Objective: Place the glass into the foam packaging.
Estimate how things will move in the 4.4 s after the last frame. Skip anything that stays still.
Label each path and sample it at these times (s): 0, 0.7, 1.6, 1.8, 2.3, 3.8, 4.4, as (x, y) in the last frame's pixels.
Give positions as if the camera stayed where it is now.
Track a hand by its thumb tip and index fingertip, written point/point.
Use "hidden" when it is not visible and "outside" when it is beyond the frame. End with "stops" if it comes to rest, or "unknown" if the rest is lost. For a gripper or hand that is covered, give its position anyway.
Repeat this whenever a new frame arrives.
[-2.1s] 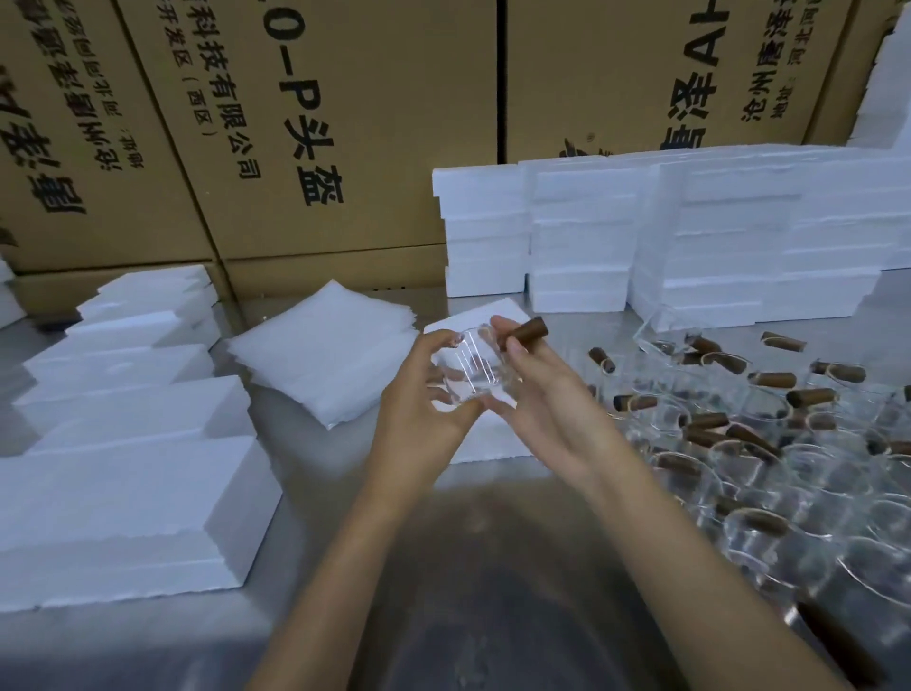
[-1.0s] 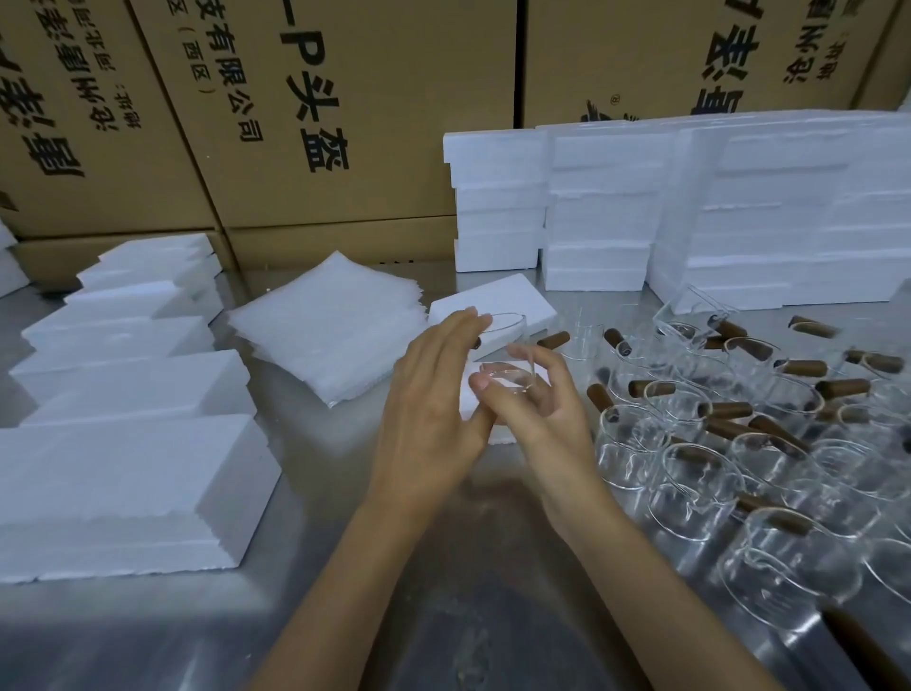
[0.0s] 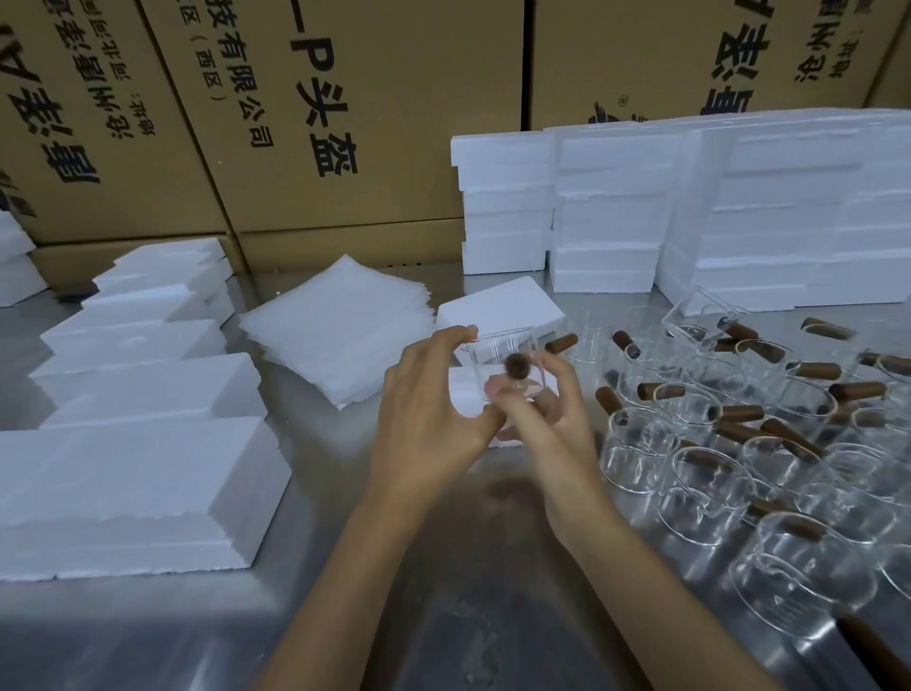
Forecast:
glass cup with wooden handle: (505, 366) (510, 374) (479, 349) (482, 353) (522, 338) (559, 331) (535, 342)
bubble wrap bag: hidden hidden hidden hidden (331, 311) (383, 423) (377, 418)
left hand: (508, 399)/(478, 327) (499, 408)/(484, 340) (501, 373)/(468, 334) (516, 377)/(462, 328) (421, 319)/(414, 299) (502, 405)/(477, 405) (472, 410)/(471, 418)
right hand: (489, 388)/(512, 359) (555, 344)/(550, 366) (524, 367)/(512, 369) (523, 370)/(500, 387) (538, 369)/(520, 384) (564, 356)/(554, 368) (547, 369)/(537, 382)

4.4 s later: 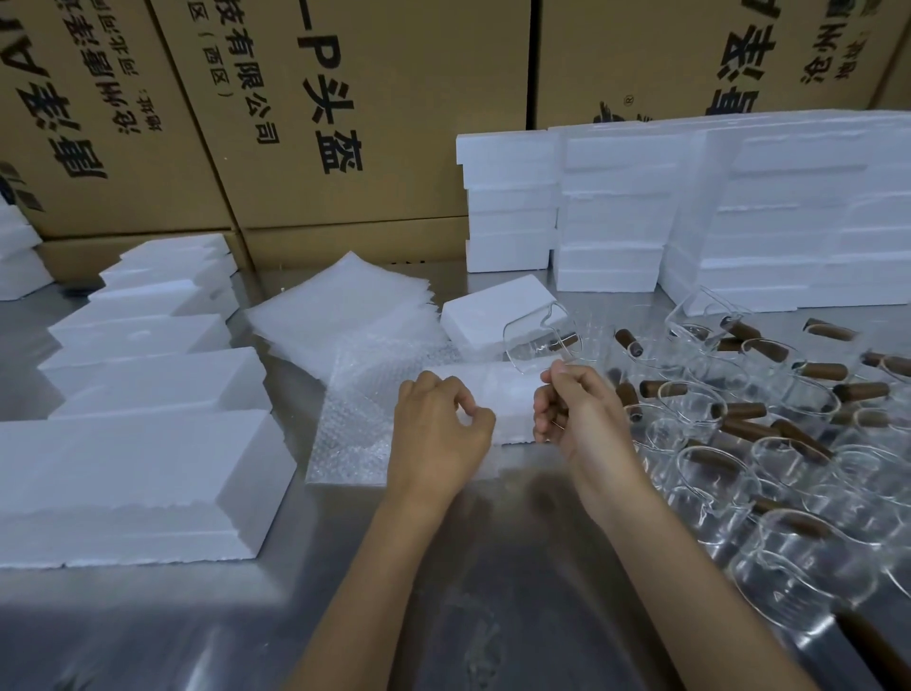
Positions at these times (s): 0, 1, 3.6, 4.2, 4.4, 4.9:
glass cup with wooden handle: (539, 339) (529, 333) (526, 399) (489, 331) (521, 358) (501, 456)
bubble wrap bag: (382, 413) (506, 326) (546, 400) (482, 297) (521, 318) (508, 416)
left hand: (476, 406)/(475, 414) (550, 398)/(548, 400) (482, 340)/(492, 345) (415, 324)/(432, 323) (477, 370)/(475, 361) (514, 494)/(503, 434)
right hand: (552, 366)/(541, 379) (548, 392)/(524, 373) (515, 398)/(500, 405) (504, 370)/(500, 362) (554, 350)/(558, 350) (513, 414)/(527, 415)

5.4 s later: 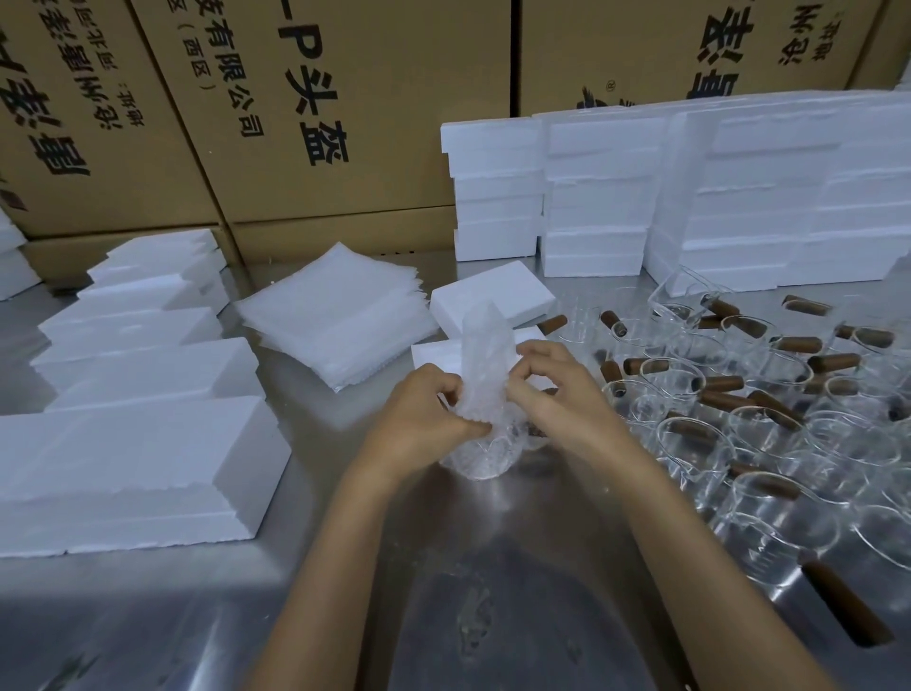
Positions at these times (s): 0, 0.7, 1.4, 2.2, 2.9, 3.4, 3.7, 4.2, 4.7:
glass cup with wooden handle: (484, 440) (479, 440) (477, 437) (496, 426) (429, 365) (450, 389) stops
bubble wrap bag: (484, 402) (478, 432) (477, 433) (496, 423) (437, 360) (454, 385) stops
white foam box base: (470, 368) (470, 368) (470, 368) (470, 368) (463, 415) (475, 420) (476, 421) (484, 416) (484, 416)
white foam box lid: (492, 296) (492, 296) (492, 296) (492, 296) (492, 296) (492, 296) (492, 296) (478, 303) (479, 316)
left hand: (493, 426)/(476, 412) (470, 433)/(471, 407) (480, 401)/(485, 409) (514, 465)/(501, 396) (450, 386)/(430, 317) (464, 401)/(448, 346) (462, 391)/(453, 348) (440, 358)/(431, 337) (426, 363)/(439, 359)
right hand: (502, 386)/(504, 395) (487, 408)/(488, 428) (488, 412)/(479, 440) (525, 395)/(504, 351) (503, 420)/(491, 407) (509, 422)/(502, 411) (508, 424)/(500, 419) (508, 335)/(477, 265) (483, 352)/(458, 298)

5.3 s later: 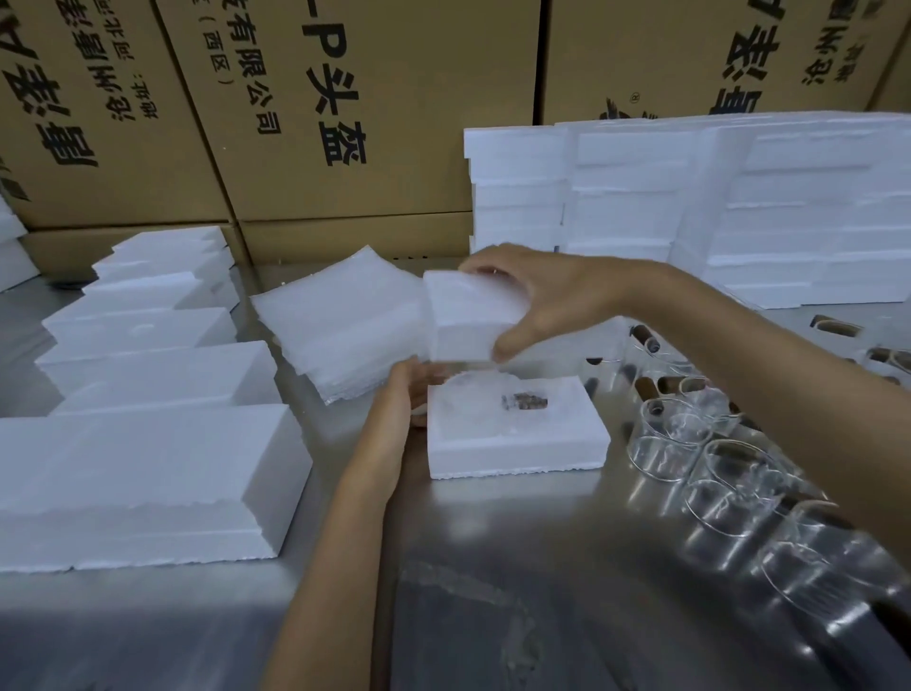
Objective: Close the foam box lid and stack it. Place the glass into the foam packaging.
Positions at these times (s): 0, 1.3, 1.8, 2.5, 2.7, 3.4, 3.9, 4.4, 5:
white foam box base: (517, 432) (523, 443) (520, 439) (440, 456) (403, 443) (320, 447) (312, 442) stops
white foam box lid: (520, 316) (521, 394) (520, 389) (438, 401) (401, 390) (309, 392) (302, 389) (310, 386) (310, 386)
left hand: (417, 360)/(453, 369) (450, 364)/(462, 361) (446, 362)/(448, 368) (377, 366)/(384, 347) (348, 362)/(356, 344) (334, 350)/(328, 353) (324, 346)/(318, 351) (472, 343)/(490, 327) (587, 212)/(559, 183)
right hand: (491, 357)/(461, 277) (490, 436)/(458, 349) (540, 439)/(507, 326) (467, 466)/(472, 361) (428, 454)/(444, 346) (341, 440)/(362, 338) (337, 446)/(373, 338) (492, 375)/(494, 311) (687, 195)/(708, 169)

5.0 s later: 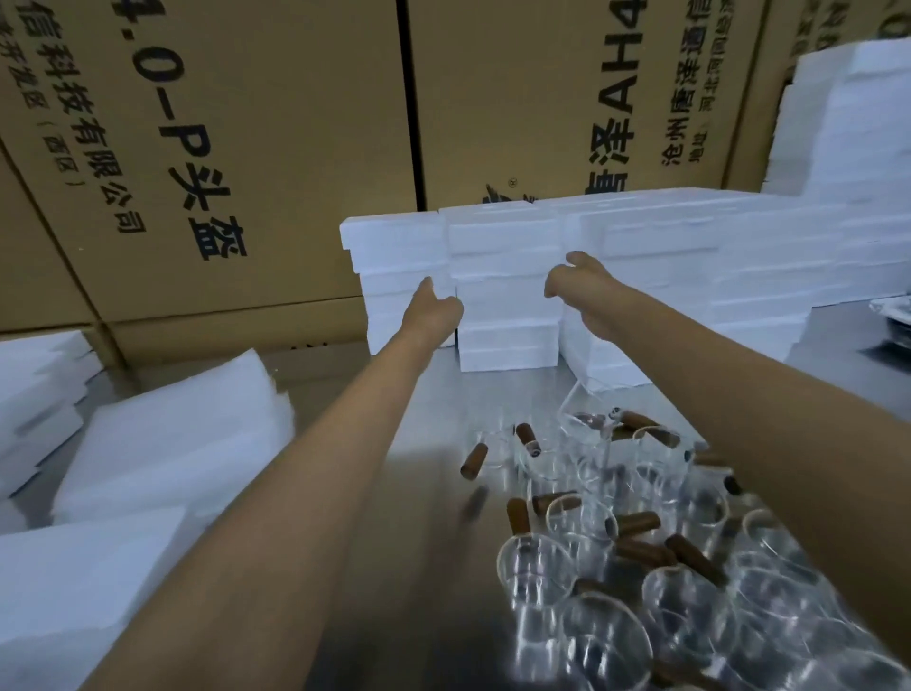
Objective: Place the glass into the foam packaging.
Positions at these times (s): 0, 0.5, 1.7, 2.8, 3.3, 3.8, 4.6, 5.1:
white foam box base: (503, 265) (507, 260) (300, 632) (358, 603) (313, 644) outside stops
white foam box lid: (501, 229) (505, 225) (274, 580) (166, 656) stops
glass cup with wooden handle: (494, 446) (494, 446) hidden (501, 443) (462, 385) (338, 472) (345, 490) (381, 475)
left hand: (452, 309)/(427, 278) (469, 273)/(446, 237) (257, 605)/(240, 522) (312, 496)/(293, 482) (298, 496)/(294, 457) (343, 524)/(305, 444) (345, 532)/(290, 447) (348, 542)/(322, 477)
right hand: (549, 287)/(571, 257) (547, 263)/(566, 226) (425, 549)/(444, 484) (477, 452)/(493, 437) (474, 403)/(470, 399) (366, 460)/(381, 434) (317, 540)/(357, 501) (410, 493)/(355, 504)

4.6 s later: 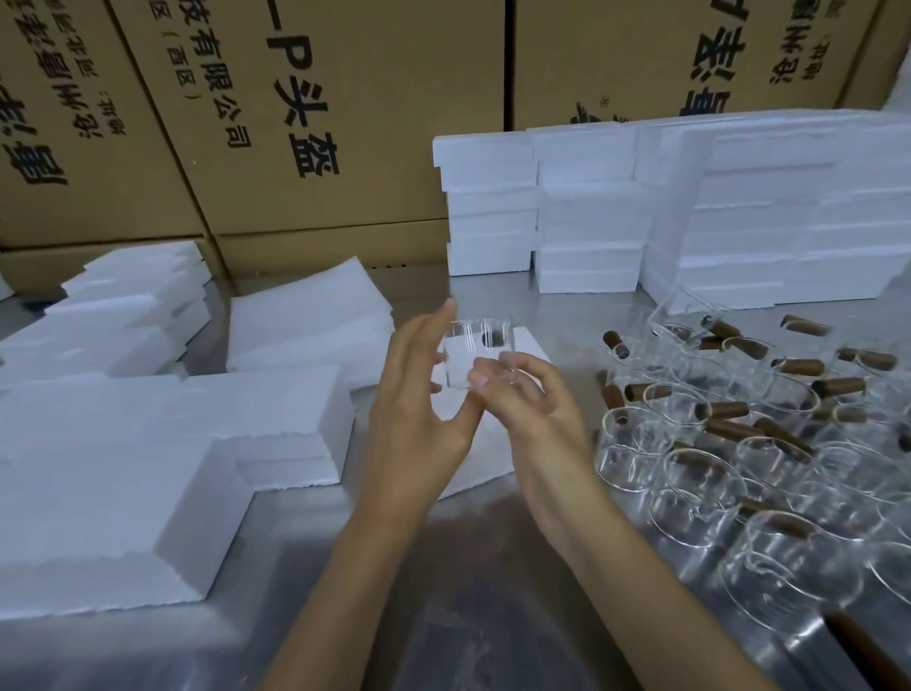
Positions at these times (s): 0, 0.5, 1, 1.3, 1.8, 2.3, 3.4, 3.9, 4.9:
glass cup with wooden handle: (480, 352) (505, 346) (518, 361) (495, 357) (483, 363) (497, 363) (487, 354) (535, 327) (593, 309)
bubble wrap bag: hidden hidden hidden hidden hidden hidden (307, 310) (314, 323) (439, 378)
left hand: (483, 383)/(453, 301) (484, 391)/(468, 335) (504, 403)/(454, 308) (504, 394)/(483, 329) (486, 391)/(465, 324) (520, 412)/(468, 310) (508, 380)/(472, 338) (359, 269)/(378, 264) (461, 374)/(451, 399)
right hand: (473, 376)/(493, 359) (539, 354)/(488, 364) (534, 356)/(495, 367) (525, 352)/(481, 363) (497, 363)/(476, 358) (555, 346)/(546, 353) (536, 352)/(522, 395) (528, 367)/(525, 370) (584, 340)/(579, 341)

